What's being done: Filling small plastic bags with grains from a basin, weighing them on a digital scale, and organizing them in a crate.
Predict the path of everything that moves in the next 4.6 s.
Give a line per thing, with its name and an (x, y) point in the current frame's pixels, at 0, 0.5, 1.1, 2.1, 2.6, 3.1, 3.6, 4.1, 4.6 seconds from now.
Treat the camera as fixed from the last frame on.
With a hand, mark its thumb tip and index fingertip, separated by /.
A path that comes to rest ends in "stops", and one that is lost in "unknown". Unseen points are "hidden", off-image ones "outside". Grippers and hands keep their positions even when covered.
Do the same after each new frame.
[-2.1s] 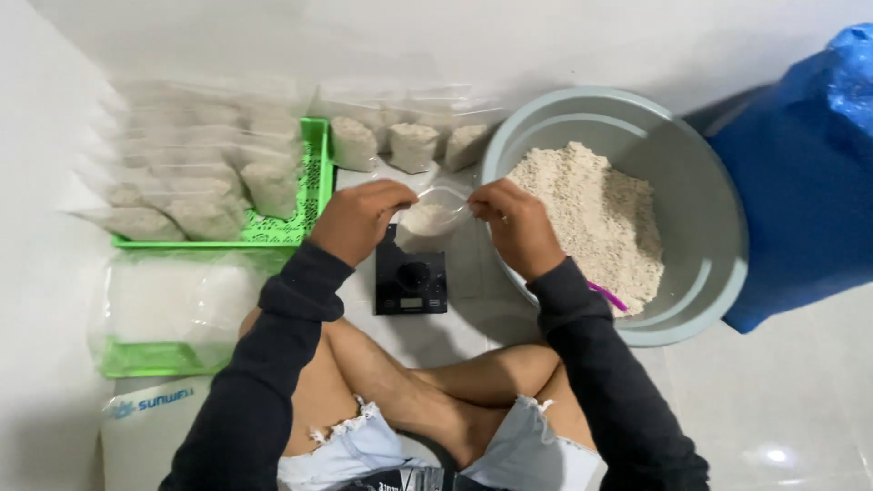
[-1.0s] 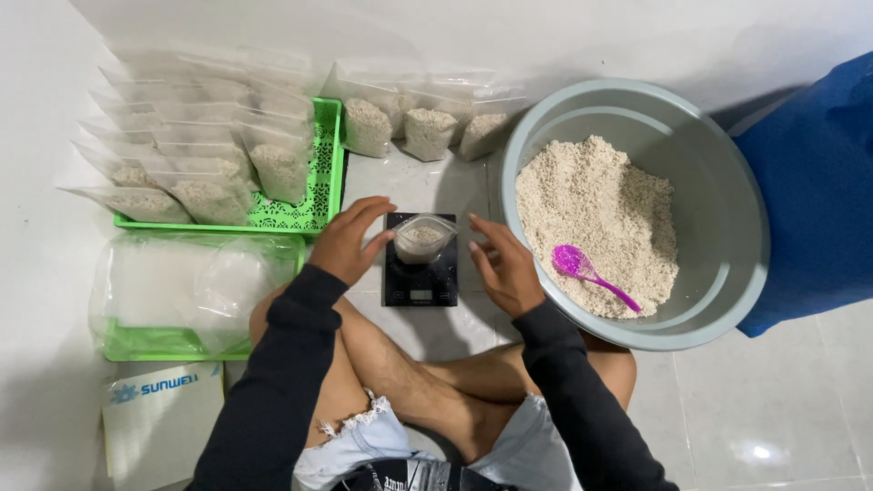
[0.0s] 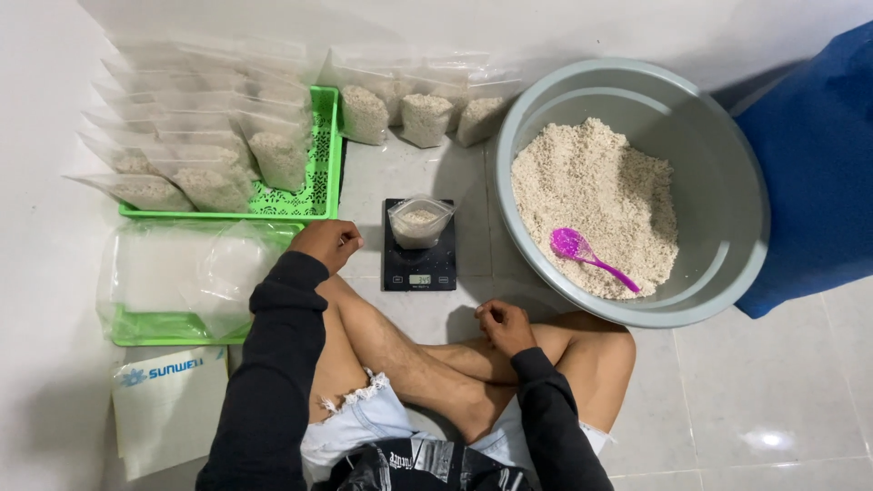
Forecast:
clear zip bag of grains: (417, 224) (417, 224) (418, 221) (605, 179) (612, 211) (607, 215) (607, 220) (610, 211) (613, 207)
magenta plastic scoop: (581, 251) (583, 245) (579, 254) (614, 220) (669, 212) (617, 218) (657, 219) (673, 217) (654, 201)
left hand: (355, 242)/(355, 245) (445, 265)/(374, 222) (456, 214)/(388, 209) (600, 204)/(624, 149) (599, 236)/(623, 181) (583, 236)/(617, 187) (581, 234)/(610, 190) (586, 227)/(605, 183) (595, 228)/(612, 175)
right hand: (484, 312)/(481, 322) (614, 244)/(612, 237) (601, 271)/(600, 273) (630, 245)/(625, 247) (695, 230)/(692, 237) (644, 218)/(634, 228) (693, 231)/(692, 249) (693, 231)/(693, 236) (644, 228)/(638, 244)

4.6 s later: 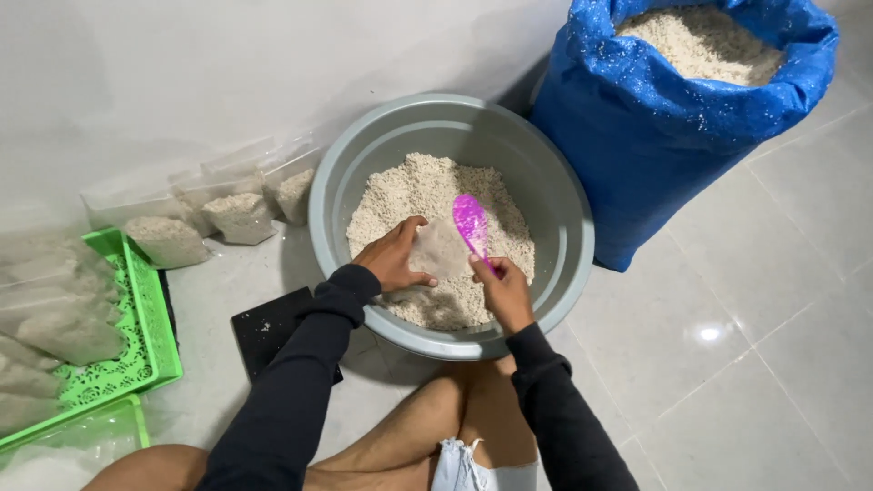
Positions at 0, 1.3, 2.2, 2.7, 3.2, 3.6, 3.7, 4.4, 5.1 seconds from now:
clear zip bag of grains: (439, 251) (308, 289) (249, 361) (248, 361) (248, 361) (248, 361) (248, 361) (248, 361) (249, 371)
magenta plastic scoop: (473, 230) (310, 191) (289, 264) (420, 263) (420, 265) (417, 266) (417, 266) (450, 279) (417, 309)
left hand: (430, 278)/(425, 223) (236, 304)/(258, 300) (202, 393)/(215, 374) (162, 370)/(169, 373) (168, 369)/(174, 373) (176, 369)/(181, 373) (175, 369)/(181, 373) (191, 370)/(197, 367) (226, 395)/(222, 363)
right hand: (474, 259)/(481, 271) (336, 248)/(352, 252) (312, 295)/(320, 291) (426, 294)/(430, 302) (424, 295)/(429, 302) (424, 296)/(429, 300) (424, 296)/(429, 300) (472, 297)/(479, 290) (261, 391)/(224, 349)

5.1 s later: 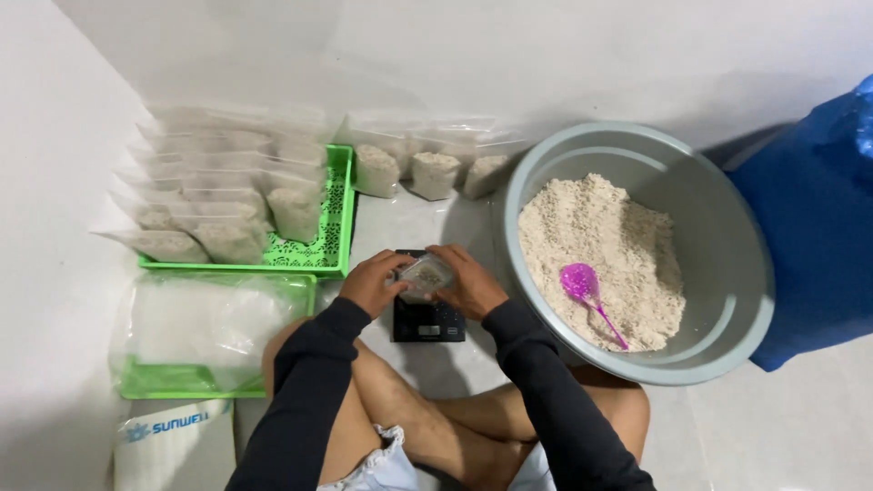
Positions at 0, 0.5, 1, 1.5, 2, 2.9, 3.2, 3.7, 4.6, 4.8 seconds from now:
left hand: (406, 286)/(413, 260) (407, 272)/(405, 269) (413, 272)/(412, 269) (414, 276)/(412, 273) (423, 279)/(418, 272) (417, 273)/(409, 271) (415, 269)/(409, 272) (421, 269)/(418, 272) (428, 279)/(422, 302) (424, 272)/(413, 303)
right hand: (435, 295)/(424, 249) (429, 273)/(434, 273) (420, 274)/(425, 275) (436, 276)/(438, 276) (441, 280)/(447, 274) (451, 276)/(458, 274) (457, 274)/(461, 273) (443, 284)/(449, 272) (449, 288)/(452, 270) (441, 308)/(448, 283)

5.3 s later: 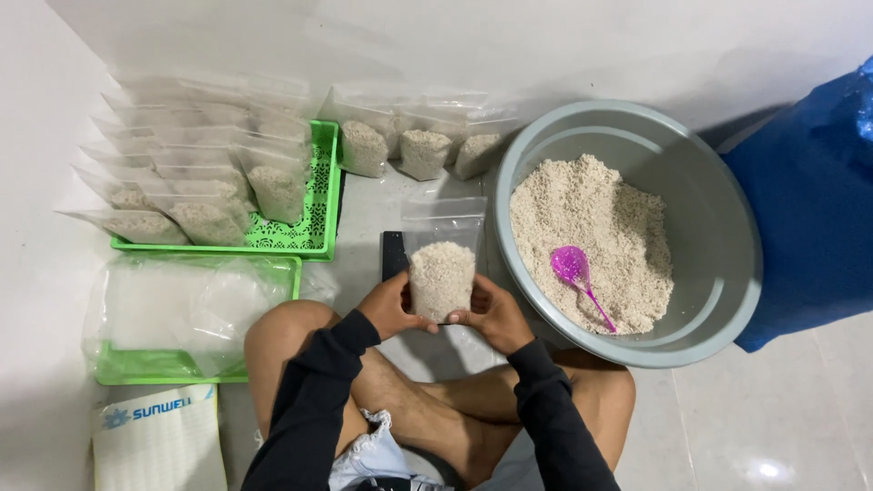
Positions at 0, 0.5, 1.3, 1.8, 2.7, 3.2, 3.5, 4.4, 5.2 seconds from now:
clear zip bag of grains: (442, 267) (448, 283) (285, 208) (264, 215) (252, 211) (250, 211) (257, 209) stops
left hand: (445, 330)/(429, 283) (438, 332)/(426, 291) (272, 230)/(261, 217) (267, 240)/(267, 255) (268, 224)/(264, 235) (274, 225)/(251, 237) (282, 214)/(263, 218) (231, 301)/(208, 279) (252, 298)/(219, 272)
right hand: (444, 321)/(454, 272) (448, 331)/(452, 292) (313, 233)/(318, 222) (280, 234)/(300, 238) (258, 225)/(274, 184) (295, 215)/(273, 164) (322, 227)/(320, 207) (277, 285)/(282, 260) (324, 276)/(330, 267)

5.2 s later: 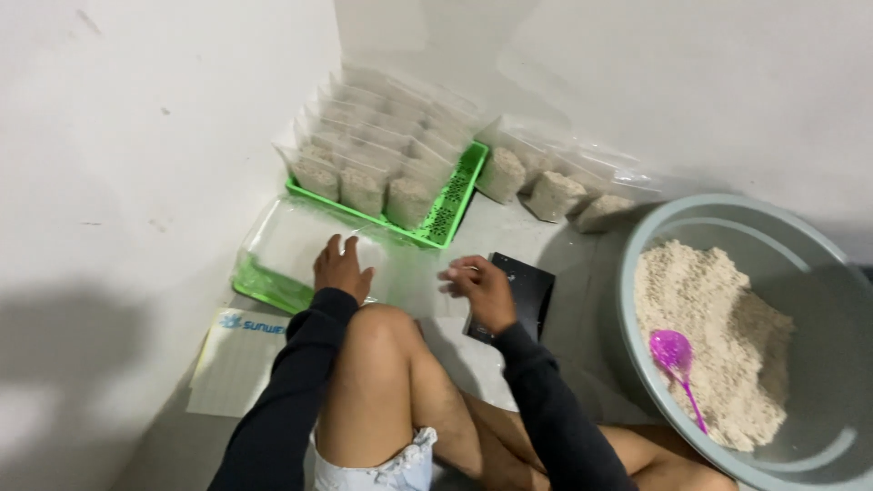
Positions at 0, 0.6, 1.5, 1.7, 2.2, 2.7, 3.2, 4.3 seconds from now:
clear zip bag: (406, 277) (563, 355) (555, 365) (559, 367) (561, 354) (556, 327) (555, 324) (559, 339)
left hand: (371, 272)/(355, 241) (548, 411)/(582, 310) (547, 396)/(579, 325) (557, 405)/(586, 323) (552, 378)/(581, 322) (565, 361)/(559, 292) (556, 345)/(559, 294) (562, 365)/(565, 318)
right hand: (449, 274)/(454, 269) (558, 346)/(564, 353) (565, 361)/(572, 356) (568, 360)/(572, 357) (591, 360)/(588, 338) (539, 354)/(550, 329) (564, 347)/(565, 342) (588, 354)/(603, 330)

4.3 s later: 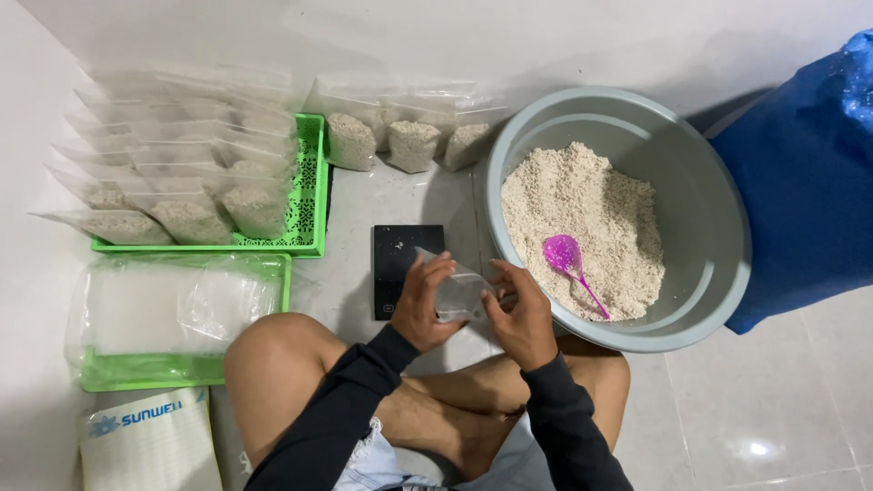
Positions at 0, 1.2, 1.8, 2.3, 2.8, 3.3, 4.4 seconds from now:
magenta plastic scoop: (569, 263) (571, 255) (606, 236) (611, 264) (679, 234) (664, 193) (657, 250)
clear zip bag: (457, 291) (594, 210) (604, 222) (604, 218) (601, 216) stops
left hand: (470, 311)/(455, 268) (584, 235)/(611, 183) (592, 245)/(610, 194) (595, 243)/(609, 190) (592, 239)/(604, 188) (596, 233)/(600, 183) (597, 232)/(601, 179)
right hand: (486, 295)/(493, 266) (566, 291)/(574, 300) (622, 270)/(621, 261) (618, 266)/(614, 268) (712, 248)/(701, 253) (665, 214)/(662, 216) (690, 261)/(674, 269)

